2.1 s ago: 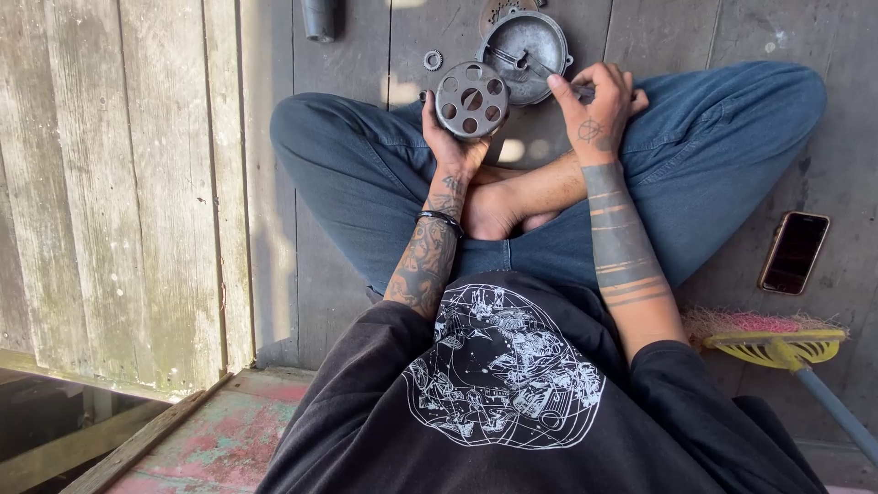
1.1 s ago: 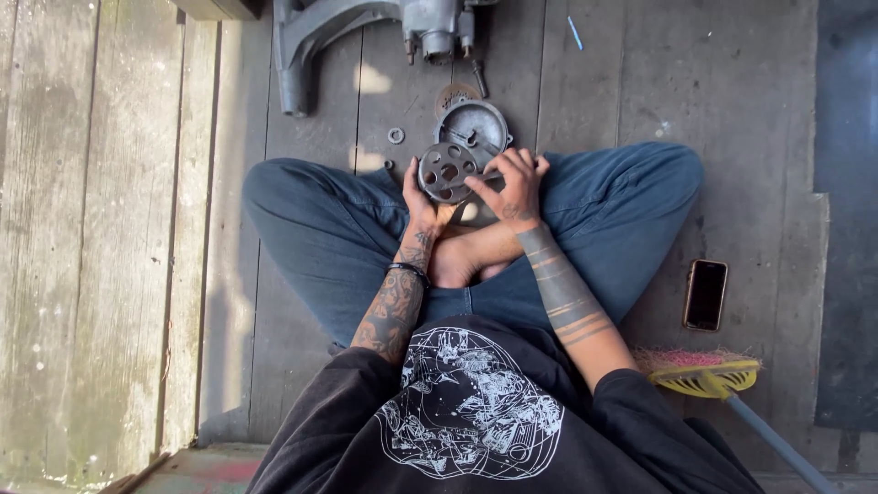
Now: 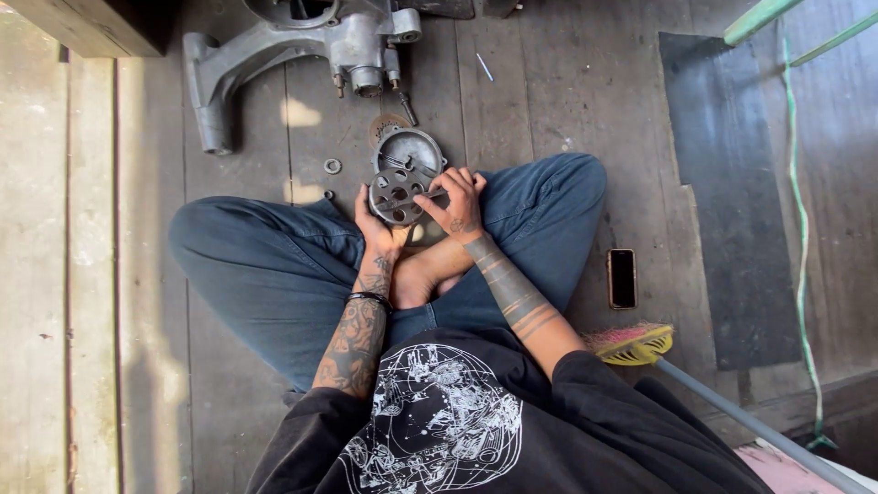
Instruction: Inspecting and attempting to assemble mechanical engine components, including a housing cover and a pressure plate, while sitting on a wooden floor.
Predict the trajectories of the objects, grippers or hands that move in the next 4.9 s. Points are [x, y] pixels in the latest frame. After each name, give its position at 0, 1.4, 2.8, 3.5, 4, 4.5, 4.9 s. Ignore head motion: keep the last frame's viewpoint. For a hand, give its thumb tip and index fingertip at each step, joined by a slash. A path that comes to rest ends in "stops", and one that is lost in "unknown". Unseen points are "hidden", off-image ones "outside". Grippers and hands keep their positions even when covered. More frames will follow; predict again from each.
round metal clutch drum with holes: [399, 195] [414, 210] [403, 206] stops
thin metal hand tool: [432, 196] [448, 203] [441, 202] [459, 191] [452, 196] [444, 206] [448, 200]
left hand: [362, 181]/[385, 178] [379, 202]/[404, 191] [369, 194]/[392, 189] stops
right hand: [409, 193]/[431, 193] [429, 206]/[453, 201] [421, 205]/[446, 198] [437, 185]/[459, 189] [431, 194]/[455, 193] [424, 208]/[446, 201] [427, 200]/[450, 196]

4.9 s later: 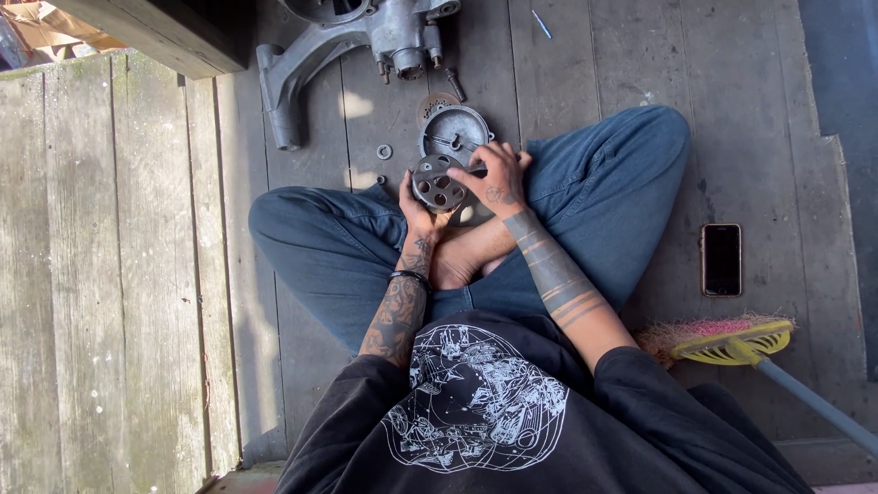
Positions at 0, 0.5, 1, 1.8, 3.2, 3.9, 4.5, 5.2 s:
round metal clutch drum with holes: [439, 182] [444, 178] [442, 177] [441, 176] [385, 91] [401, 97] [407, 104] [404, 115]
domed metal housing cover: [456, 137] [456, 137] [456, 137] [456, 137] [468, 133] [471, 89] [507, 54] [488, 78]
thin metal hand tool: [469, 170] [478, 158] [489, 153] [475, 172] [495, 110] [499, 62] [545, 52] [513, 61]
left hand: [405, 167]/[429, 166] [410, 164]/[432, 162] [409, 164]/[434, 162] [410, 165]/[433, 163] [371, 98]/[393, 98] [393, 115]/[405, 117] [397, 117]/[410, 119] [405, 124]/[386, 116]
right hand: [445, 172]/[472, 165] [454, 157]/[478, 155] [466, 151]/[490, 155] [453, 172]/[474, 171] [489, 132]/[506, 118] [507, 90]/[511, 93] [538, 66]/[540, 42] [514, 85]/[515, 62]

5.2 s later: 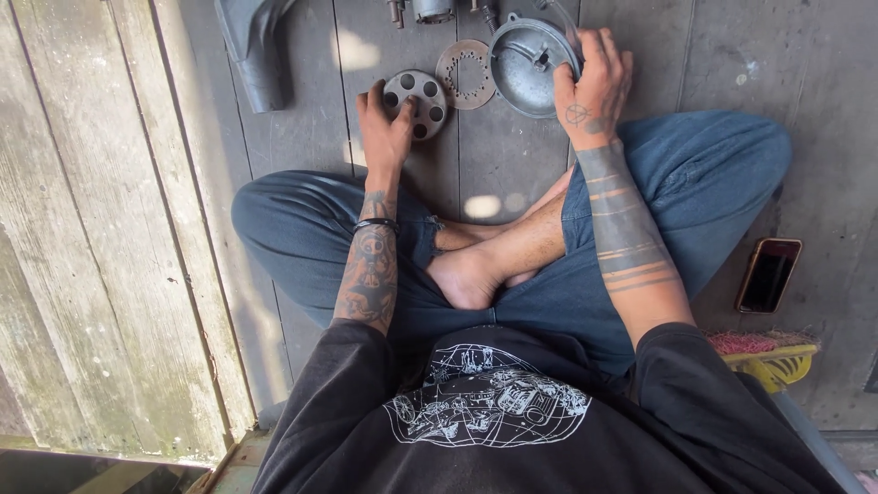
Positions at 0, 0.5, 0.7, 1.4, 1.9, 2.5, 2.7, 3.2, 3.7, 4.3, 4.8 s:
round metal clutch drum with holes: [413, 104] [413, 113] [419, 122] [424, 129] stops
domed metal housing cover: [535, 67] [517, 105] [509, 127] [463, 173] [456, 186] [467, 199] [467, 196] [470, 193] [470, 187] [477, 178] [478, 182]
thin metal hand tool: [569, 30] [546, 65] [530, 93] [467, 250] [532, 183] [492, 218] [502, 198] [499, 188] [510, 153] [502, 161] [499, 165]
left hand: [411, 101]/[384, 83] [412, 121]/[373, 91] [439, 137]/[406, 104] [400, 173]/[444, 155] [409, 187]/[432, 175] [422, 186]/[444, 183] [429, 183]/[448, 181] [434, 182]/[451, 181] [440, 178]/[456, 175] [443, 168]/[458, 163] [443, 165]/[460, 158]
right hand: [567, 66]/[574, 34] [551, 89]/[549, 70] [536, 112]/[537, 89] [473, 198]/[451, 194] [523, 201]/[529, 167] [490, 211]/[523, 209] [512, 180]/[549, 204] [485, 184]/[519, 184] [498, 144]/[530, 155] [492, 153]/[519, 156] [487, 160]/[516, 156]

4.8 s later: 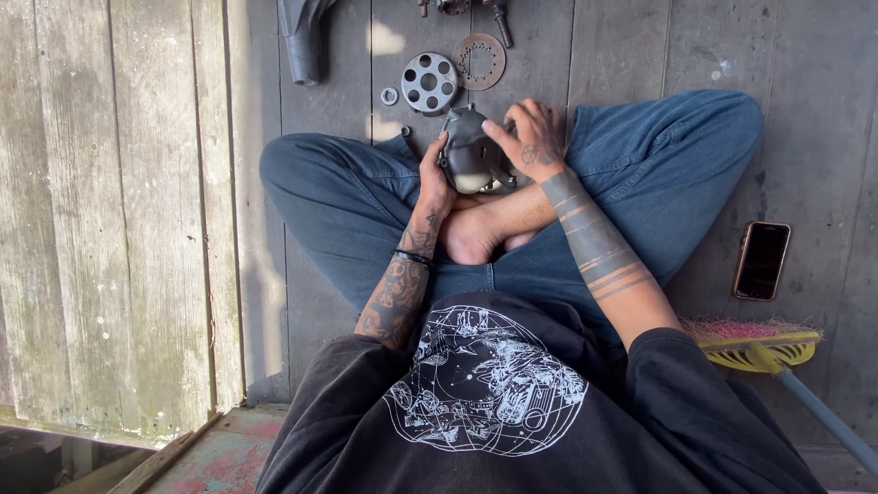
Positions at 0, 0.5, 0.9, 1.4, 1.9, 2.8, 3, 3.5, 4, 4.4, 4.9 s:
thin metal hand tool: [492, 132] [504, 122] [502, 124] [501, 126] [493, 135] [501, 122] [498, 125] [491, 137] [508, 118] [500, 126] [502, 124]

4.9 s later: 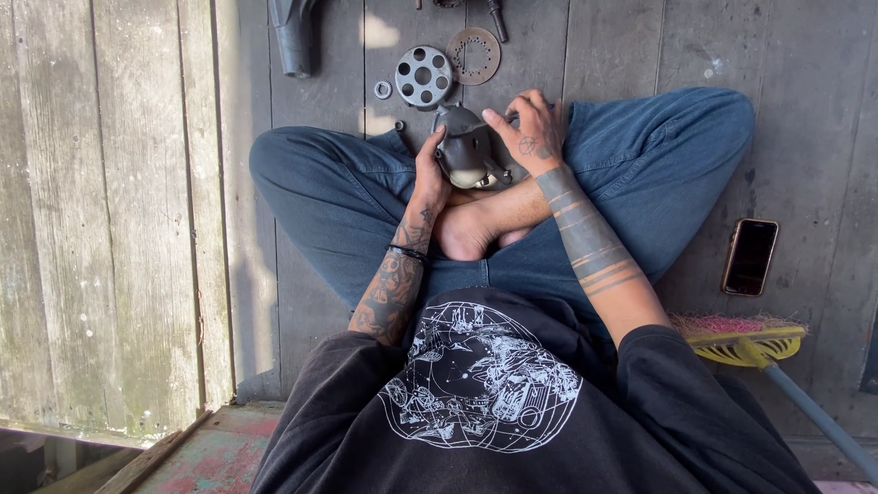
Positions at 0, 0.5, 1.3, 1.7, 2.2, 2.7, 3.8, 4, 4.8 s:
left hand: [441, 122]/[458, 129] [442, 120]/[458, 126] [444, 120]/[455, 127] [442, 118]/[452, 123] [430, 115]/[441, 117] [432, 116]/[451, 120] stops

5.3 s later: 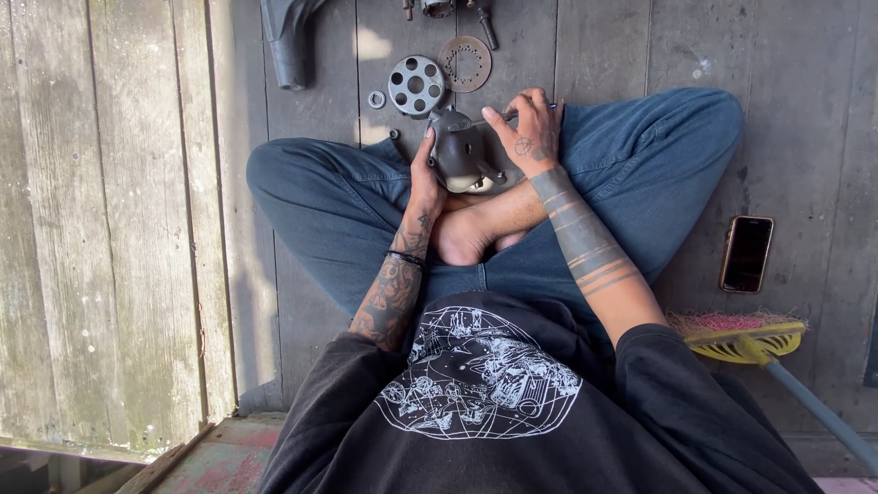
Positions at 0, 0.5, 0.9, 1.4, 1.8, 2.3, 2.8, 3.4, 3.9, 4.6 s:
thin metal hand tool: [499, 118] [484, 134] [496, 120] [484, 134] [494, 122] [485, 131] [500, 117] [500, 119] [484, 133] [496, 123]
right hand: [484, 113]/[510, 118] [471, 129]/[495, 124] [480, 114]/[505, 116] [467, 133]/[491, 126] [476, 118]/[502, 118] [469, 130]/[492, 125] [483, 113]/[507, 115] [481, 113]/[506, 117] [465, 131]/[490, 129] [474, 119]/[502, 124]

